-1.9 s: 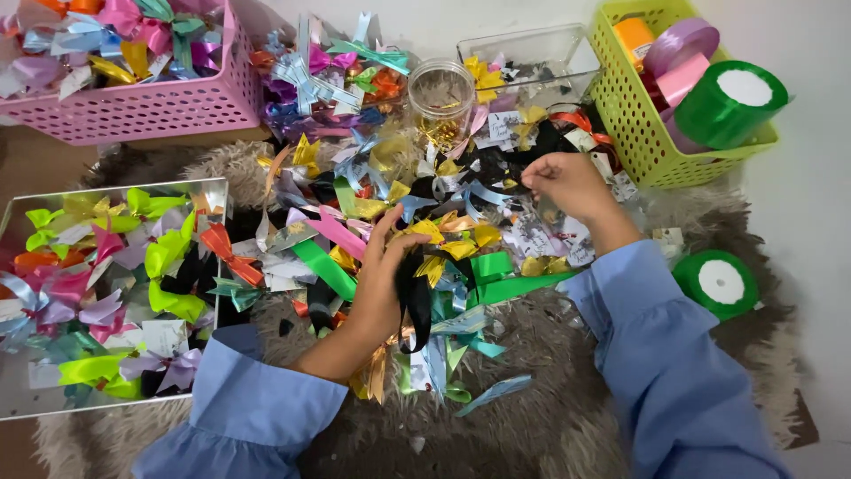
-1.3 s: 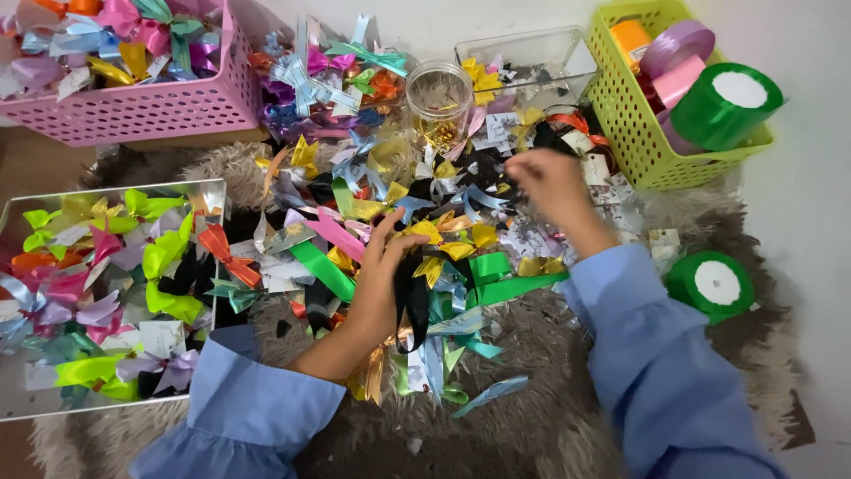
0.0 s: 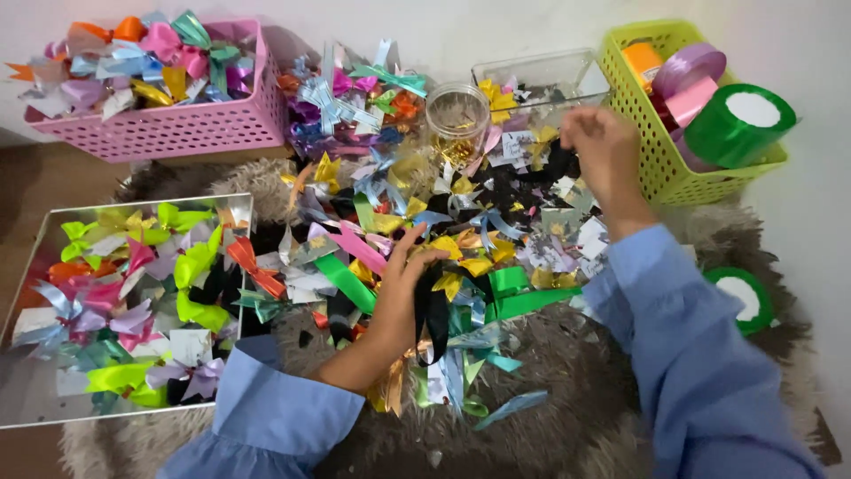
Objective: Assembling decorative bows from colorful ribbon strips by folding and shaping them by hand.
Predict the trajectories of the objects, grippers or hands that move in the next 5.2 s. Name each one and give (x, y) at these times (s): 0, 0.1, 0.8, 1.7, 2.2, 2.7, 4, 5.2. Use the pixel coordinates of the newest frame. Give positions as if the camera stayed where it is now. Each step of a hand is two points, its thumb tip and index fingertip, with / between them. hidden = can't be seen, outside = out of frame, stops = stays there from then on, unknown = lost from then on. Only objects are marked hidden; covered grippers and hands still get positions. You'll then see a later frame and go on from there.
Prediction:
sheer gold bow with tag: (541, 144) (541, 144) (538, 149) (541, 132) (398, 228) (393, 226) (400, 256) (405, 253)
black ribbon strip: (432, 306) (431, 308) (426, 322) (418, 318) (400, 312) stops
left hand: (438, 278)/(449, 256) (438, 283)/(449, 258) (453, 294)/(450, 257) (421, 264)/(429, 250) (407, 256)/(403, 239) (409, 251)/(392, 224) (419, 268)/(418, 247) (423, 264)/(410, 236)
right hand: (562, 128)/(561, 129) (566, 103)/(562, 102) (544, 163)/(539, 142) (548, 142)/(544, 135) (435, 245)/(416, 244) (426, 243)/(421, 232) (428, 251)/(417, 242) (433, 242)/(428, 225)

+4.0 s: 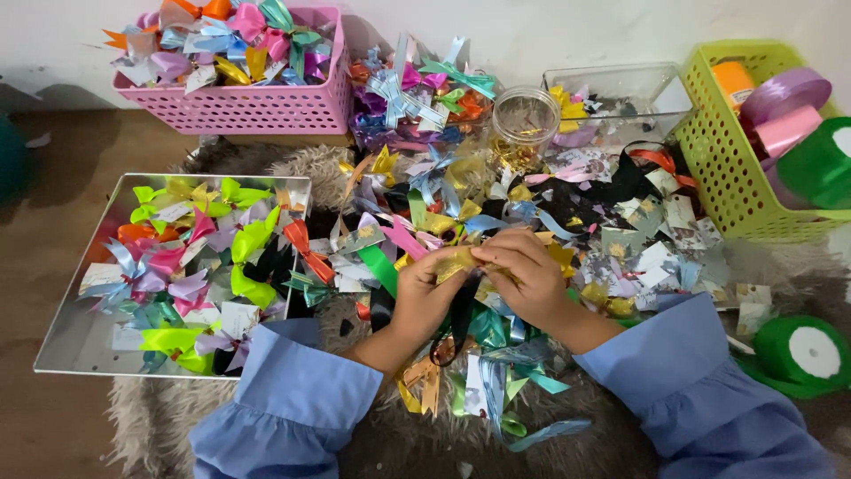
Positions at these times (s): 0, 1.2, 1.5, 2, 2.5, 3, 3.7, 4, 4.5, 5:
sheer gold bow with tag: (456, 261) (460, 257) (460, 254) (455, 250) (450, 253) (448, 255) (457, 245) (460, 241) (464, 249) (459, 243)
left hand: (470, 274)/(472, 253) (476, 270)/(465, 241) (474, 273)/(466, 244) (467, 264)/(454, 236) (470, 259)/(454, 236) (469, 261)/(456, 239) (473, 265)/(452, 231) (465, 255)/(447, 228) (471, 262)/(455, 238) (476, 265)/(452, 232)
right hand: (484, 259)/(476, 248) (489, 250)/(485, 232) (492, 251)/(487, 243) (492, 251)/(489, 231) (487, 249)/(484, 242) (480, 260)/(477, 249) (498, 240)/(493, 257) (488, 251)/(488, 232) (496, 243)/(494, 224) (488, 252)/(490, 240)

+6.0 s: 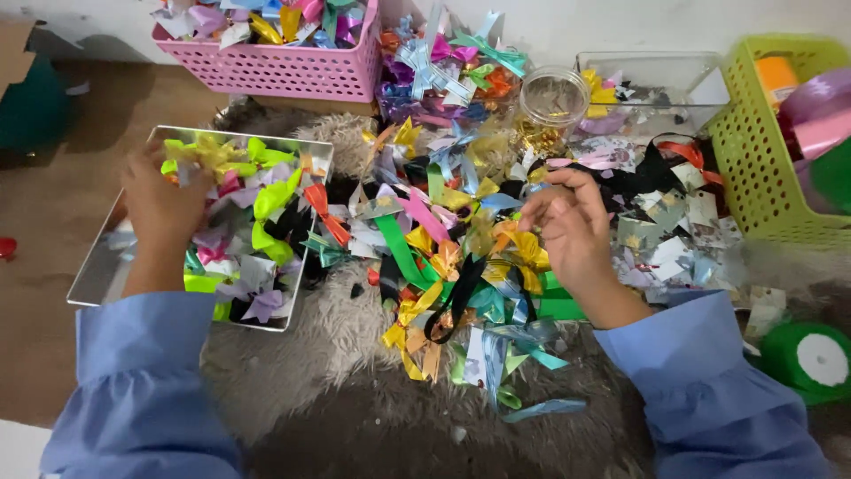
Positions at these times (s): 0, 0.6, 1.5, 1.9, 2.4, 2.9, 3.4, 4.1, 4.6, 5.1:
sheer gold bow with tag: (197, 156) (212, 165) stops
black ribbon strip: (461, 290) (461, 290) (505, 185) (501, 166) stops
light blue bow with tag: hidden hidden (587, 183) (591, 196) (566, 201) (513, 232) (517, 218) (522, 213) (485, 187) (460, 53)
yellow satin bow: (521, 253) (536, 260) (555, 197) (553, 226) (524, 196) (485, 294) (493, 332) stops
green ribbon strip: (553, 301) (553, 301) (545, 231) (435, 194) stops
teal satin bow: (492, 302) (492, 302) (521, 205) (529, 211) stops
striped blue ribbon bow with tag: (499, 339) (499, 339) (498, 297) (453, 268) (479, 277) stops
left hand: (203, 175)/(160, 149) (239, 140)/(160, 97) (498, 247)/(500, 238) (457, 199)/(461, 175) (452, 210)/(434, 148) (492, 240)/(491, 216) (502, 257)/(486, 190) (502, 262)/(489, 197) (456, 206)/(460, 192) (444, 31)/(444, 29)
right hand: (557, 206)/(552, 181) (518, 296)/(498, 258) (585, 173)/(586, 146) (590, 172)/(599, 181) (574, 176)/(578, 172) (534, 209)/(515, 204) (526, 233)/(534, 210) (540, 209)/(548, 196) (527, 208)/(526, 196) (535, 202)/(531, 190)

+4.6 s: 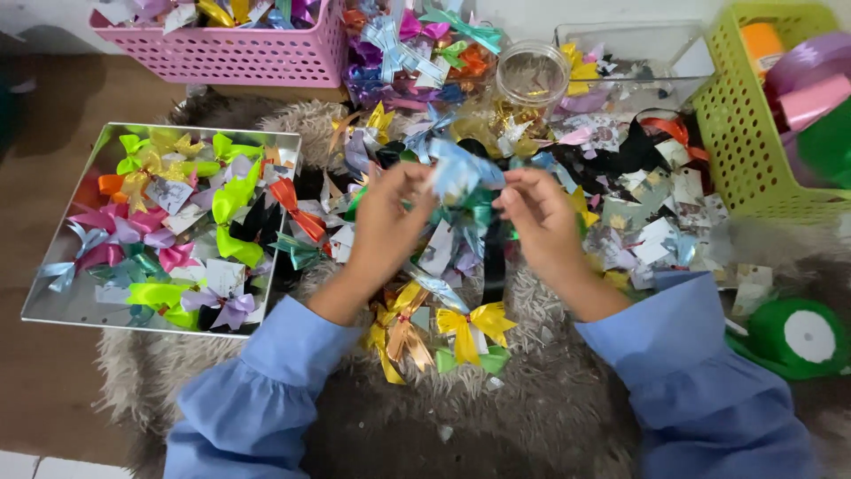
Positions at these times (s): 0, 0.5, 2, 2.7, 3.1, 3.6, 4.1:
light blue bow with tag: (461, 172) (430, 27) (436, 40) stops
pale green bow with tag: (472, 359) (472, 359) (472, 359) (472, 359) (458, 314) (508, 194) (500, 187)
yellow satin bow: (472, 325) (472, 325) (476, 335) (450, 256) (457, 231) (496, 249) (496, 249)
left hand: (432, 193)/(435, 179) (411, 4)/(411, 1) (490, 375)/(539, 336) (475, 223)/(482, 214) (467, 195)/(470, 182) (489, 215)/(482, 188) (490, 211)/(478, 184)
right hand: (506, 192)/(505, 179) (515, 186)/(510, 173) (551, 167)/(547, 160) (499, 268)/(497, 254) (477, 308)/(454, 301) (508, 200)/(509, 163) (500, 199)/(503, 180)

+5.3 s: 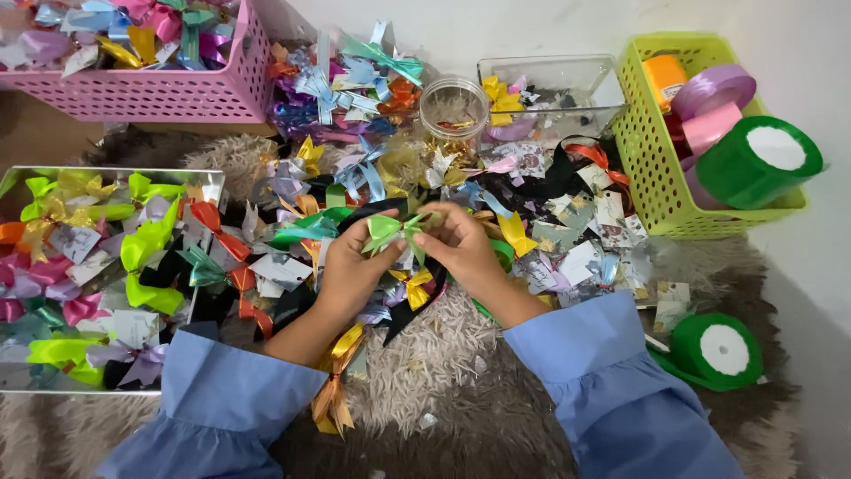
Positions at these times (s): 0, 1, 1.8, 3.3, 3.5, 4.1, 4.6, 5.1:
black ribbon strip: (374, 209) (374, 209) (374, 209) (360, 210) (372, 206) (377, 202) (385, 196) (431, 208)
pale green bow with tag: (400, 232) (398, 241) (406, 240) (68, 182) stops
left hand: (407, 246)/(397, 213) (399, 244)/(392, 232) (407, 247)/(397, 220) (245, 165)/(235, 148) (345, 233)/(347, 200) (327, 197)/(340, 216) (245, 162)/(266, 168) (385, 257)/(376, 236)
right hand: (415, 238)/(419, 217) (416, 237)/(412, 232) (420, 233)/(418, 234) (406, 253)/(399, 248) (389, 271)/(384, 262) (427, 218)/(430, 202) (470, 219)/(473, 226) (509, 188)/(489, 177)

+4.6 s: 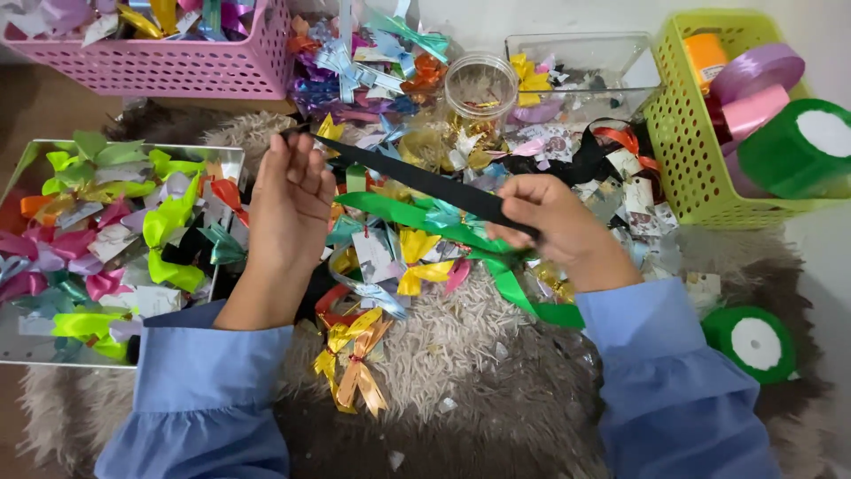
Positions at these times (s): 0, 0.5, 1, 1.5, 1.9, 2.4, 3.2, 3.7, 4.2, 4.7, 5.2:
black ribbon strip: (415, 177) (462, 191) (467, 236) (444, 170) (438, 193) (469, 172) (456, 171) (462, 186) (449, 184) (443, 195) (462, 182)
left hand: (272, 139)/(293, 146) (413, 241)/(404, 220) (462, 285)/(459, 285) (405, 200)/(419, 191) (414, 206)/(416, 197) (469, 197)/(462, 180) (444, 189)/(451, 191) (459, 199)/(456, 195) (459, 204)/(432, 161) (417, 183)/(419, 184) (412, 187)/(421, 200)
right hand: (503, 203)/(505, 211) (545, 171)/(524, 159) (507, 270)/(478, 261) (484, 199)/(482, 201) (455, 218)/(463, 207) (480, 190)/(493, 184) (468, 200)/(473, 182) (483, 193)/(476, 200) (470, 197)/(473, 204) (466, 209)/(474, 210) (515, 174)/(498, 186)

